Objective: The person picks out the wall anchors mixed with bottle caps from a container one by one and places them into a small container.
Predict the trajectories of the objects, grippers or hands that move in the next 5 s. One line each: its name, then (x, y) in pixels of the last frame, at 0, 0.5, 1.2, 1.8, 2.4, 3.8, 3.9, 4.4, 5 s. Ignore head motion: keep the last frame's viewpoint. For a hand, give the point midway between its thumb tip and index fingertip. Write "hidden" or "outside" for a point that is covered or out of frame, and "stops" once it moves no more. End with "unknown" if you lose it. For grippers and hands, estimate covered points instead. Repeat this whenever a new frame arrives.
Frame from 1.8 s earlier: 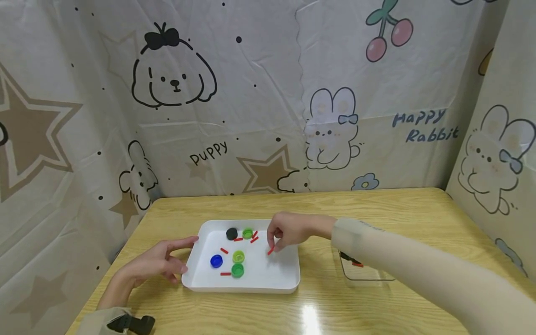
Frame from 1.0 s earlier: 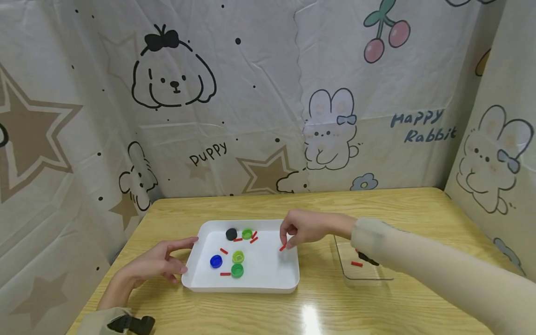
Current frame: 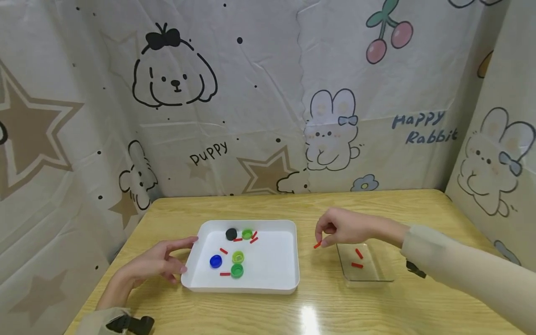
red wall anchor: (317, 245) (342, 244) (356, 248) (354, 247) (347, 256) (347, 256) (347, 256) (347, 256) hidden
right hand: (320, 243) (343, 243) (356, 247) (353, 246) (347, 243) (290, 238) (285, 238) (273, 237) (265, 236)

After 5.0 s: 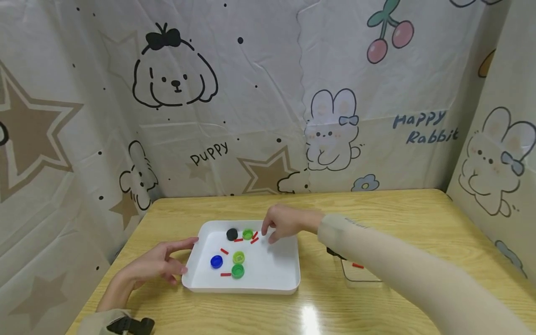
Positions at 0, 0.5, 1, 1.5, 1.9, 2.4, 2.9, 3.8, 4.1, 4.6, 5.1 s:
red wall anchor: (255, 240) (255, 240) (255, 240) (254, 244) (255, 249) (258, 252) (258, 252) (256, 259) (257, 261) (259, 260) (256, 267)
right hand: (266, 237) (259, 238) (258, 238) (255, 244) (258, 247) (262, 244) (263, 252) (257, 257) stops

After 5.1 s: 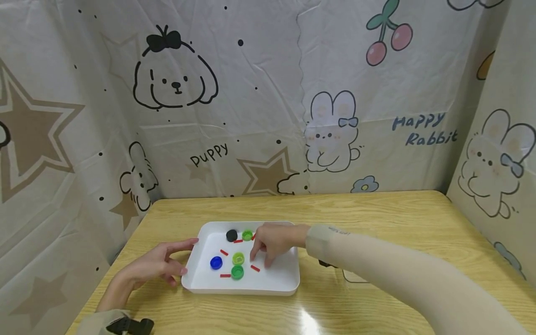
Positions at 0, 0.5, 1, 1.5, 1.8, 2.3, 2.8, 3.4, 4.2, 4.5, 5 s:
red wall anchor: (255, 268) (253, 271) (252, 273) (253, 273) (252, 273) (252, 273) (258, 266) (281, 250) (328, 246) (344, 246) (361, 250)
right hand: (258, 261) (251, 272) (251, 272) (251, 271) (252, 273) (250, 273) (257, 265) (281, 251) (325, 247) (341, 248) (357, 251)

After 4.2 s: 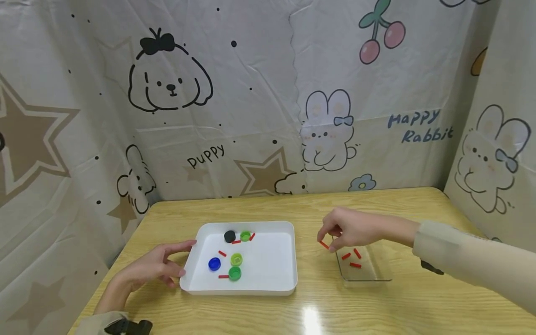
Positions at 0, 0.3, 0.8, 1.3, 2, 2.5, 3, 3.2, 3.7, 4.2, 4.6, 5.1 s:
red wall anchor: (325, 245) (341, 245) (358, 248) (364, 250) (367, 255) (356, 258) (356, 258) (356, 258) (356, 258) (356, 258) hidden hidden
right hand: (321, 246) (338, 247) (354, 249) (359, 251) (362, 256) (351, 250) (318, 244) (305, 243) (280, 242) (269, 237) (262, 235) (258, 234)

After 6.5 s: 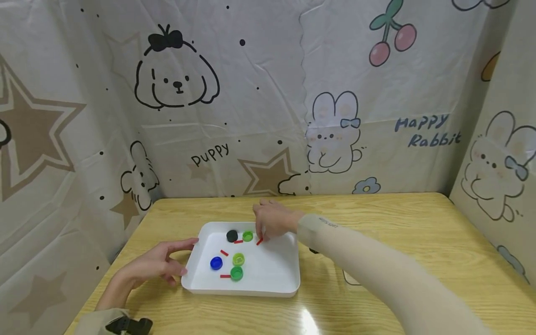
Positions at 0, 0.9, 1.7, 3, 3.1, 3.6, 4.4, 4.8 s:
red wall anchor: (260, 241) (259, 250) (260, 250) (260, 251) (261, 251) (261, 250) (265, 248) (277, 244)
right hand: (262, 238) (264, 250) (258, 250) (260, 249) (259, 250) (260, 249) (264, 246) (276, 244)

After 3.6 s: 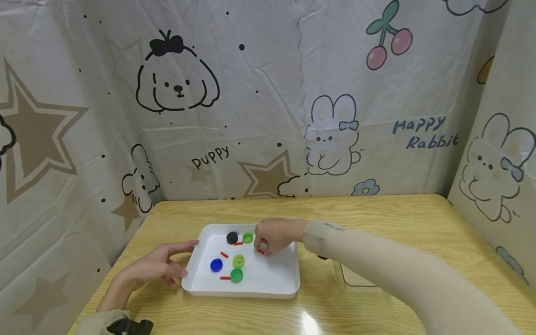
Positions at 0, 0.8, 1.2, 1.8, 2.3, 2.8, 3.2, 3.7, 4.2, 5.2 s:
red wall anchor: (261, 251) (265, 249) (277, 245) (298, 242) (320, 244) (346, 247) (361, 250) (368, 254) (369, 258) (364, 266)
right hand: (260, 250) (264, 248) (276, 245) (297, 243) (318, 245) (341, 248) (357, 250) (363, 254) (364, 259) (337, 249)

